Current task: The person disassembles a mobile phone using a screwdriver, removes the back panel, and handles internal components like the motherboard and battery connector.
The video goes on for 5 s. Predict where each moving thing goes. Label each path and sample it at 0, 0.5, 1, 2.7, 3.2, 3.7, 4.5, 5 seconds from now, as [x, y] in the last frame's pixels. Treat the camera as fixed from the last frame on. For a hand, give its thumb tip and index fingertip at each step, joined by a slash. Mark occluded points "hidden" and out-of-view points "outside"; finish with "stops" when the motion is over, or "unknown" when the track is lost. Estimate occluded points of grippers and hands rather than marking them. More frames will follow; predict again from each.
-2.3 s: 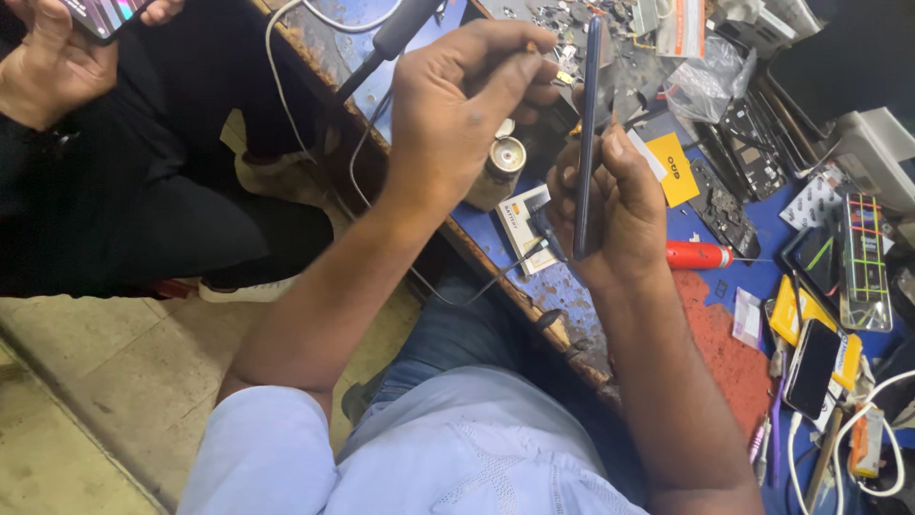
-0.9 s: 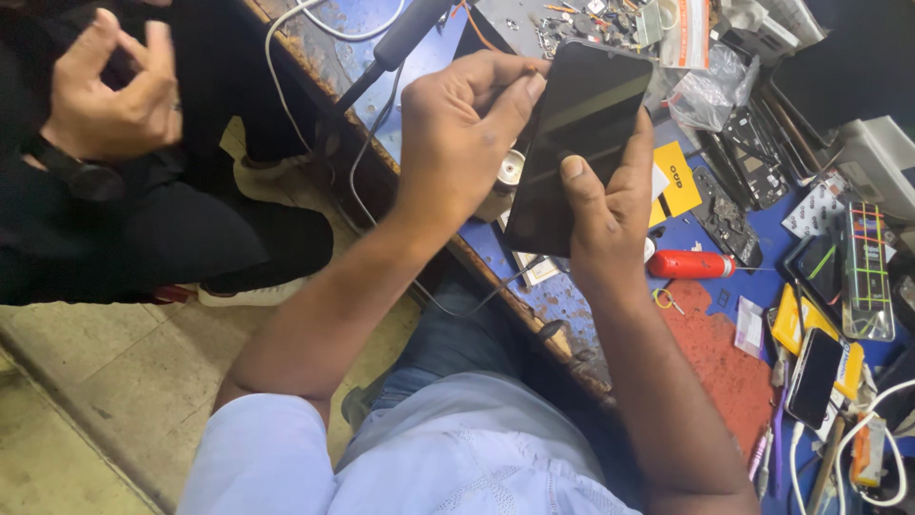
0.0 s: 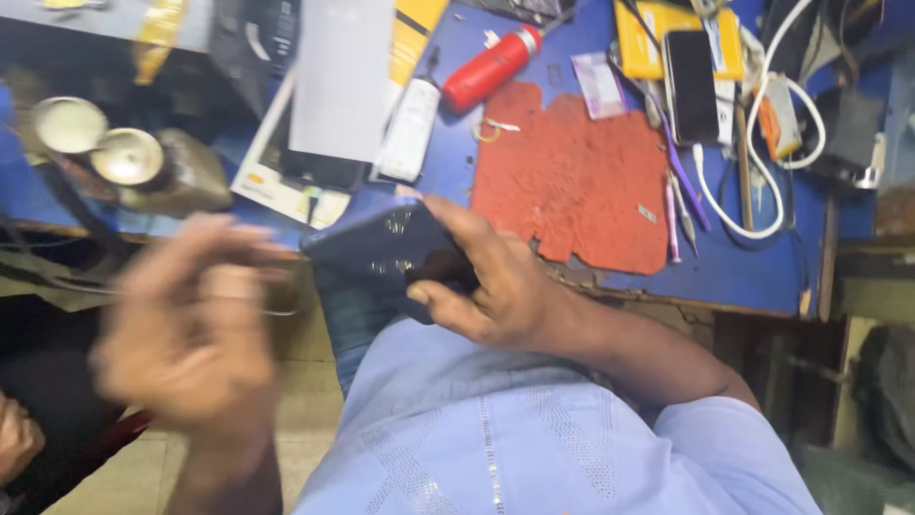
black smartphone: [393, 257] [538, 260] [554, 229] [566, 209] [566, 209] [583, 207] [586, 236] [616, 225]
left hand: [218, 264]/[210, 235] [544, 220]/[541, 215] [603, 185]/[592, 155] [38, 261]/[34, 239] unknown
right hand: [425, 287]/[434, 191] [596, 281]/[629, 214] [671, 228]/[687, 179] [604, 233]/[614, 213] [548, 250]/[619, 146] [604, 221]/[605, 179] [637, 249]/[651, 210] [664, 228]/[668, 179]

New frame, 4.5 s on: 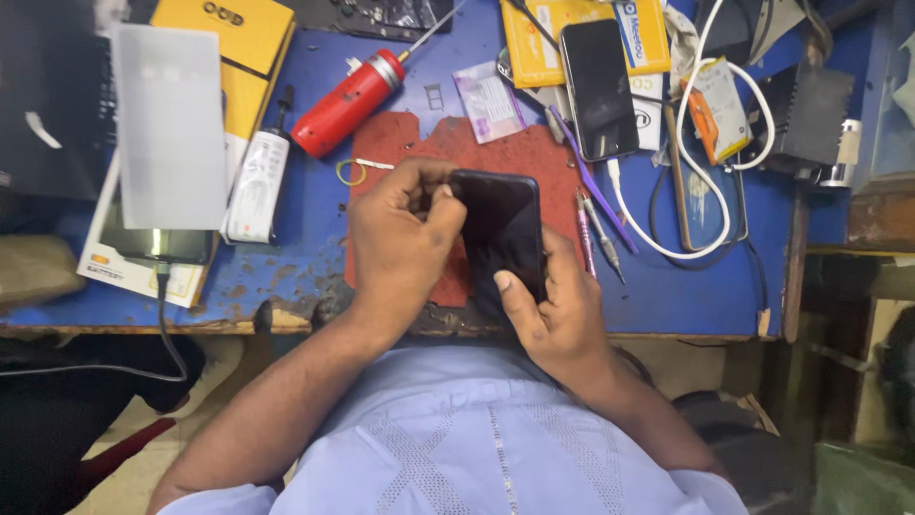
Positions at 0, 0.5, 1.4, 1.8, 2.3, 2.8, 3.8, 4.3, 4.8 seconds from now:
black smartphone: [499, 243] [528, 229] [603, 200] [591, 205] [586, 205] [480, 192] [473, 186] [475, 184] [483, 183]
left hand: [453, 191]/[463, 178] [464, 172]/[472, 162] [360, 147]/[369, 131] [365, 124]/[364, 119] [349, 123]/[352, 102] [511, 190]/[452, 107] [508, 177]/[448, 105] [502, 187]/[459, 122] [512, 225]/[474, 136]
right hand: [506, 277]/[524, 228] [525, 255]/[534, 192] [589, 230]/[605, 175] [577, 238]/[595, 176] [577, 235]/[593, 181] [522, 264]/[551, 192] [532, 262]/[566, 201] [528, 235]/[560, 164] [518, 198]/[558, 138]

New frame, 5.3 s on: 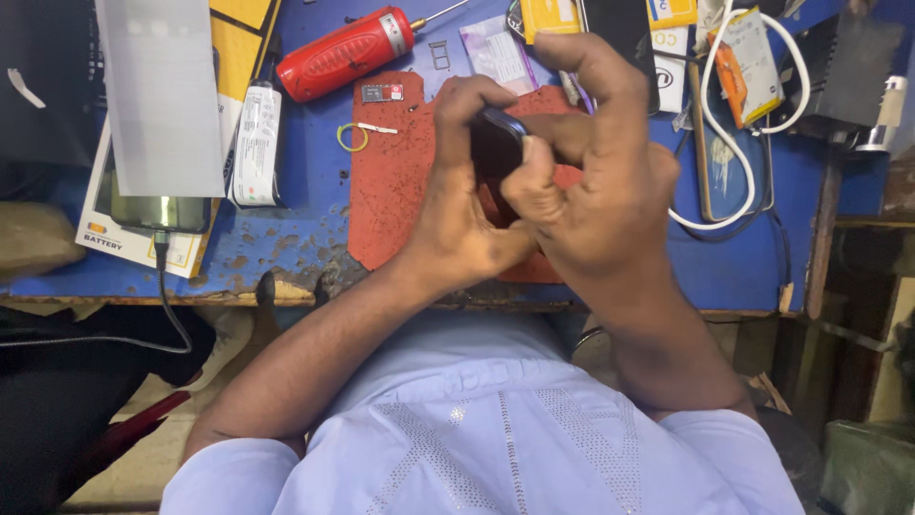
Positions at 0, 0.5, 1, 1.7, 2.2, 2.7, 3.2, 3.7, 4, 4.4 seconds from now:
black smartphone: [499, 154] [580, 192] [587, 193] [489, 164] [481, 171] [486, 170] [500, 165] [469, 223] [489, 241] [481, 240]
dark blue phone back cover: hidden hidden hidden hidden hidden hidden hidden [462, 211] [496, 241] [491, 240]
left hand: [550, 203]/[497, 94] [566, 223]/[609, 142] [585, 241]/[644, 159] [462, 126]/[427, 91] [496, 159]/[451, 129] [492, 205]/[471, 132] [546, 197]/[513, 141] [549, 253]/[599, 285] [466, 282]/[485, 187] [466, 285]/[478, 186]
right hand: [528, 141]/[575, 50] [630, 187]/[670, 106] [644, 172]/[658, 91] [595, 235]/[640, 218] [538, 211]/[562, 181] [518, 179]/[554, 151] [537, 156]/[580, 122] [551, 258]/[563, 218] [578, 246]/[570, 240] [558, 284]/[538, 240]

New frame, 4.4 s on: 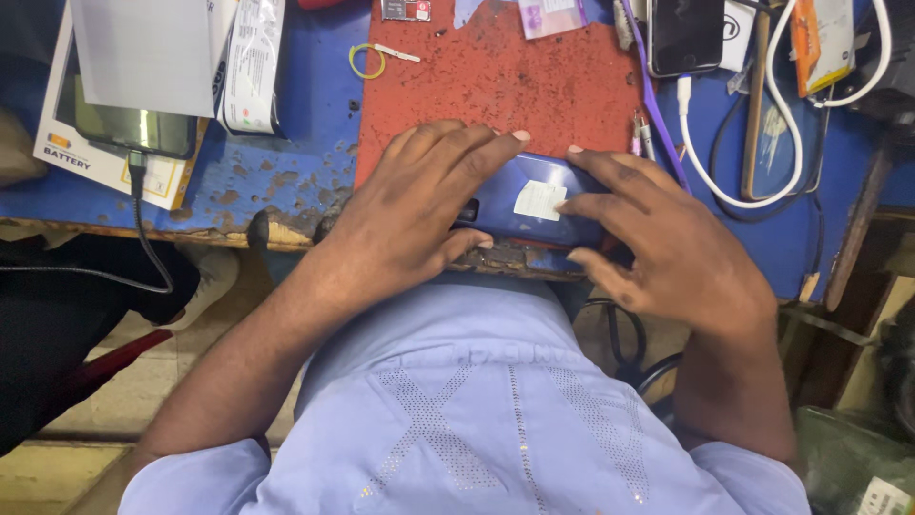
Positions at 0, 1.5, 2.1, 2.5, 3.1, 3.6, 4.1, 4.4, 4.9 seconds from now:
black smartphone: [508, 199] [512, 185] [514, 177] stops
dark blue phone back cover: [510, 199] [624, 69] stops
purple precision screwdriver: [636, 143] [636, 143] [636, 143] [723, 186] [515, 181] [458, 176] [427, 161] [423, 156] [439, 158]
left hand: [484, 249]/[517, 135] [482, 240]/[501, 203] [478, 234]/[489, 208] [458, 227]/[465, 137] [455, 227]/[459, 115] [452, 223]/[458, 110] stops
right hand: [583, 254]/[570, 204] [563, 242]/[548, 215] [653, 212]/[661, 191] [726, 232]/[742, 213] [563, 204]/[610, 175] [500, 230]/[529, 196] [497, 210]/[490, 206] [518, 197]/[505, 201] [516, 210]/[505, 201]

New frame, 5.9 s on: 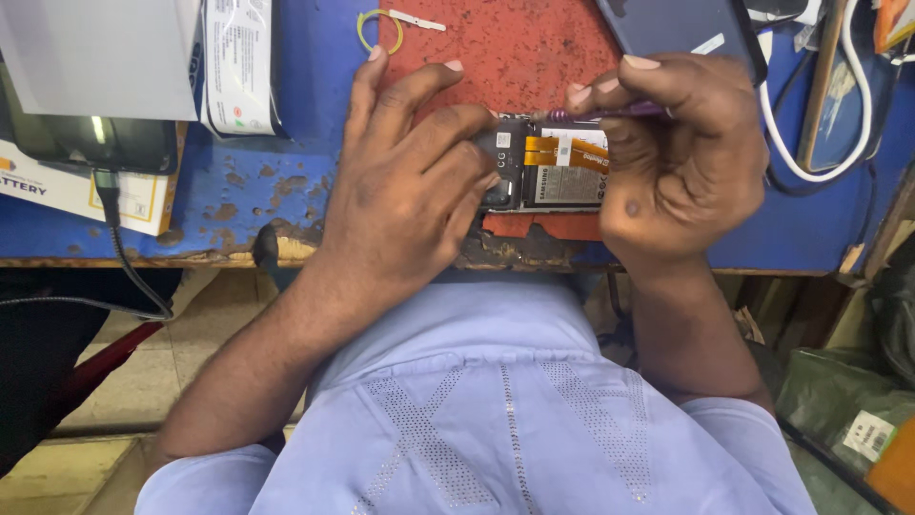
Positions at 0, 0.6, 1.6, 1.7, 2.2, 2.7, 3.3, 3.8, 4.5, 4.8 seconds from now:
black smartphone: [543, 164] [543, 164] [543, 164] [543, 164] [552, 167] [522, 166] stops
purple precision screwdriver: [600, 113] [566, 125] [576, 125] [575, 120] [554, 168] [538, 117] [487, 121] [504, 109] [529, 161] [539, 159]
left hand: [489, 179]/[480, 166] [497, 182]/[492, 165] [494, 188]/[490, 174] [494, 186]/[486, 172] [485, 180]/[469, 167] [473, 176]/[458, 166] [474, 174]/[461, 162] [474, 174]/[458, 164] [469, 172]/[446, 168] [445, 179]/[441, 175]
right hand: [613, 89]/[648, 65] [548, 133]/[576, 110] [607, 116]/[593, 80] [617, 119]/[599, 80] [575, 148]/[584, 118] [572, 110]/[548, 61] [516, 107]/[483, 98] [529, 108]/[498, 77] [552, 140]/[555, 103] [543, 140]/[555, 101]

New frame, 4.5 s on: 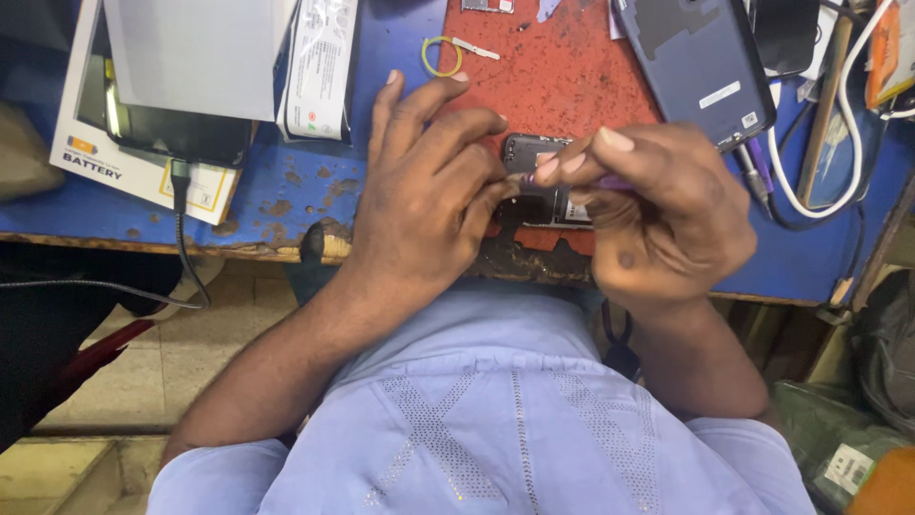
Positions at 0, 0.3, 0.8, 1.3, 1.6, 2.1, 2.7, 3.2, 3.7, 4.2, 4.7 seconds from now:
purple precision screwdriver: [579, 180] [586, 179] [549, 206] [528, 185] [537, 190] [552, 197] [564, 193] [544, 215] [515, 220] [504, 225] [529, 220]
left hand: [507, 186]/[486, 181] [483, 191]/[481, 187] [478, 190]/[474, 194] [477, 176]/[480, 174] [480, 191]/[489, 178] [485, 205]/[481, 192] [480, 197]/[487, 184] [490, 181]/[474, 176] [483, 194]/[482, 184] [483, 197]/[480, 188] [491, 195]/[484, 183]
right hand: [595, 162]/[614, 130] [584, 162]/[609, 128] [537, 203]/[534, 210] [560, 185]/[537, 176] [572, 206]/[554, 181] [578, 178]/[571, 163] [567, 192]/[609, 155] [532, 199]/[559, 175] [514, 230]/[509, 230] [525, 238]/[515, 230] [556, 211]/[554, 212]

